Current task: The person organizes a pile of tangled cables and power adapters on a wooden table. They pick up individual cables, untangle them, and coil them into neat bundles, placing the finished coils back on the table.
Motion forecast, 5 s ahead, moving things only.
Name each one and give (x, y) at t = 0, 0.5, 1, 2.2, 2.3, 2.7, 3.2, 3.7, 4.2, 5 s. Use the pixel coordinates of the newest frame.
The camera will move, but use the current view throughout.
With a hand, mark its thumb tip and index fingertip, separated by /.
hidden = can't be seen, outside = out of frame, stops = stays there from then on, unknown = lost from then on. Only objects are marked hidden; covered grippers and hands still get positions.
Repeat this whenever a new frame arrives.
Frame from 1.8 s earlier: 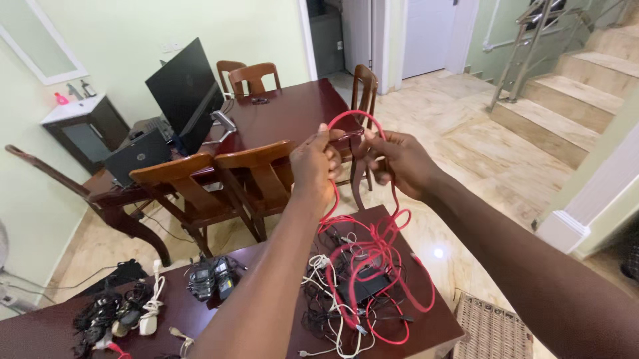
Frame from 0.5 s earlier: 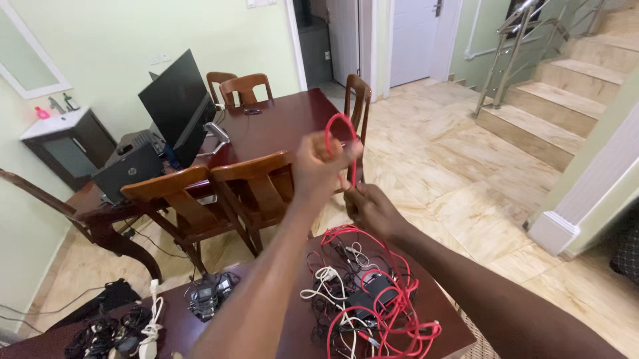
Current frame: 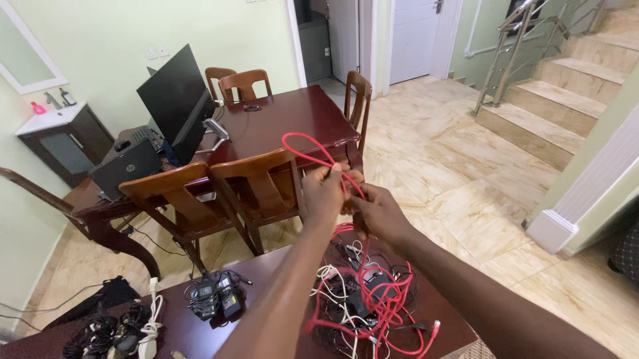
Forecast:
long red ethernet cable: (344, 177) (329, 201) (371, 189) (334, 216) (335, 217) (339, 220) (311, 232) (352, 224) (327, 185) (360, 214)
left hand: (336, 164)/(346, 169) (324, 150)/(331, 157) (332, 209)/(350, 198) (291, 185)/(293, 174) (289, 185)/(290, 176) (301, 185)/(304, 185) (262, 163)/(265, 164) (287, 170)/(293, 172) (328, 190)/(329, 188) (357, 230)/(354, 225)
right hand: (348, 196)/(345, 206) (345, 234)/(342, 237) (367, 180)/(384, 166) (370, 258)/(369, 252) (380, 241)/(369, 239) (391, 245)/(384, 229) (447, 223)/(437, 230) (449, 225)/(448, 221) (345, 197)/(342, 198) (357, 220)/(368, 247)

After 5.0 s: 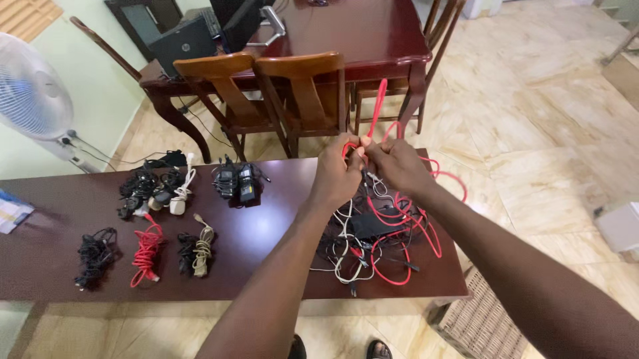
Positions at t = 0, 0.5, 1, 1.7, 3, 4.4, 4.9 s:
long red ethernet cable: (371, 135) (343, 153) (338, 152) (335, 120) (293, 108) (326, 128) (324, 120)
left hand: (362, 150)/(361, 144) (334, 147)/(333, 144) (322, 155)/(326, 154) (334, 124)/(336, 122) (307, 114)/(303, 112) (319, 144)/(331, 135) (316, 116)/(330, 123)
right hand: (364, 139)/(369, 170) (339, 186)/(344, 202) (352, 163)/(358, 156) (324, 188)/(353, 191) (353, 191)/(349, 185) (351, 149)/(326, 129) (344, 158)/(332, 132)

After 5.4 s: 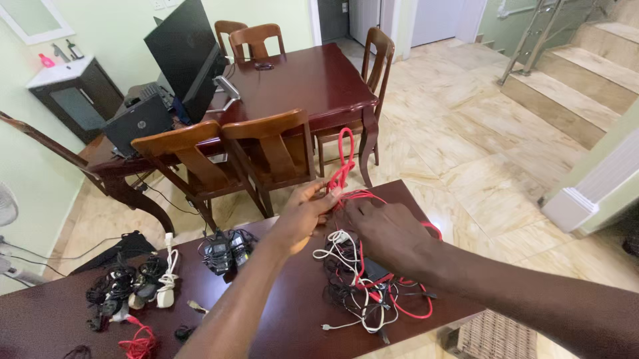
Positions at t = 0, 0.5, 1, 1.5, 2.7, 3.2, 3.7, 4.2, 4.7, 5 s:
long red ethernet cable: (339, 179) (340, 207) (341, 175) (313, 172) (303, 163) (349, 217) (319, 158) (331, 205) (344, 177) (309, 164)
left hand: (335, 190)/(340, 186) (333, 211)/(332, 213) (334, 185)/(337, 185) (308, 176)/(304, 175) (299, 177)/(291, 177) (324, 222)/(334, 218) (313, 165)/(311, 167) (316, 207)/(318, 198) (334, 186)/(334, 183) (300, 175)/(293, 178)
right hand: (369, 233)/(355, 212) (358, 193)/(361, 183) (351, 181)/(349, 198) (354, 243)/(366, 251) (349, 231)/(361, 235) (357, 142)/(361, 137) (340, 227)/(343, 222) (357, 209)/(349, 197) (347, 184)/(334, 183) (344, 218)/(348, 229)

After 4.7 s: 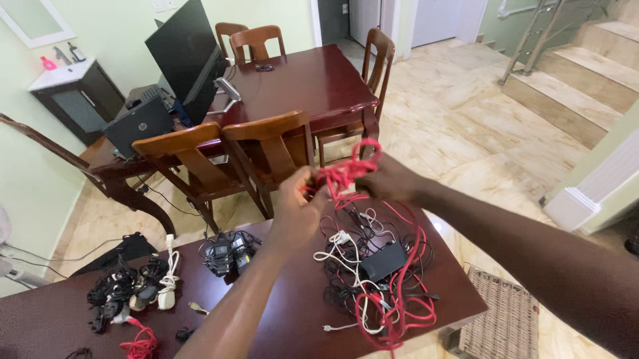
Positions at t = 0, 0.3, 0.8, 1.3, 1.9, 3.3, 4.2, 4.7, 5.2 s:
long red ethernet cable: (342, 175) (307, 162) (332, 201) (335, 160) (301, 163) (282, 165) (314, 148) (312, 166) (372, 214)
left hand: (333, 184)/(332, 181) (298, 174)/(291, 176) (313, 205)/(313, 197) (328, 173)/(325, 174) (287, 172)/(280, 168) (273, 173)/(265, 170) (312, 163)/(312, 162) (301, 183)/(292, 176) (354, 226)/(364, 210)
right hand: (346, 182)/(332, 181) (344, 216)/(347, 227) (351, 187)/(355, 186) (341, 194)/(355, 212) (348, 233)/(359, 242) (360, 273)/(364, 268) (352, 198)/(365, 206) (371, 252)/(372, 245) (369, 175)/(374, 178)

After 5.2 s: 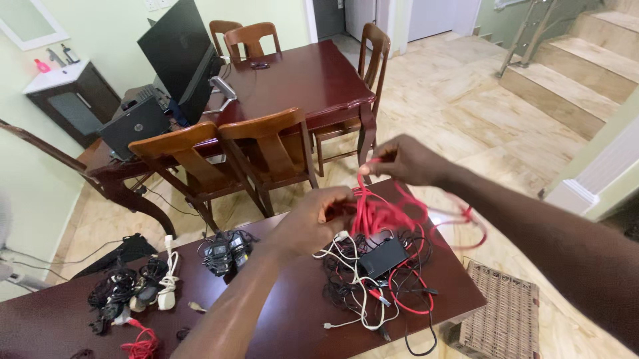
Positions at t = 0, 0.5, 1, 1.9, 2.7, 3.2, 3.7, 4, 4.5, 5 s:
long red ethernet cable: (369, 212) (306, 163) (339, 216) (296, 168) (350, 199) (326, 182) (313, 177) (315, 178) (364, 232) (336, 193)
left hand: (351, 224)/(361, 208) (305, 175)/(300, 177) (325, 212)/(329, 202) (289, 181)/(280, 181) (332, 209)/(330, 195) (323, 197)/(317, 187) (306, 185)/(299, 189) (308, 190)/(297, 192) (349, 235)/(353, 224) (333, 205)/(329, 197)
right hand: (366, 173)/(372, 176) (347, 249)/(353, 248) (351, 204)/(357, 200) (340, 270)/(338, 269) (350, 185)/(357, 199) (340, 243)/(336, 242) (354, 273)/(342, 256) (364, 260)/(360, 262) (370, 185)/(382, 179) (374, 200)/(359, 218)

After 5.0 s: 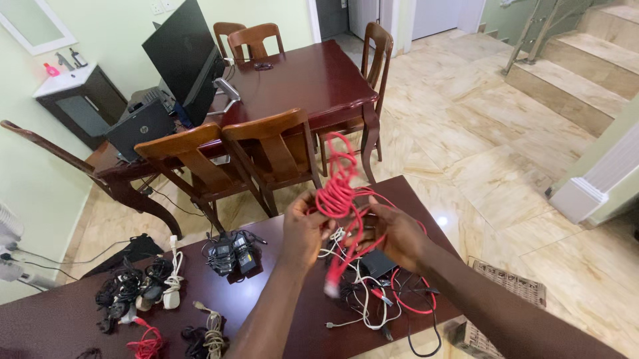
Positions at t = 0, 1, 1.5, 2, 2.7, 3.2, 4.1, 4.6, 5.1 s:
long red ethernet cable: (336, 194) (328, 177) (323, 187) (356, 216) (305, 194) (346, 246) (335, 221) (338, 227) (354, 248)
left hand: (333, 207)/(329, 198) (330, 192)/(321, 190) (315, 197)/(308, 195) (342, 225)/(339, 213) (297, 201)/(290, 200) (327, 246)/(328, 236) (329, 231)/(321, 231) (334, 240)/(328, 245) (352, 258)/(344, 264)
right hand: (374, 201)/(360, 220) (345, 252)/(343, 253) (377, 278)/(382, 279) (367, 171)/(373, 170) (359, 287)/(353, 289) (372, 179)/(377, 177) (392, 273)/(377, 260) (390, 265)/(385, 254) (366, 227)/(374, 237)

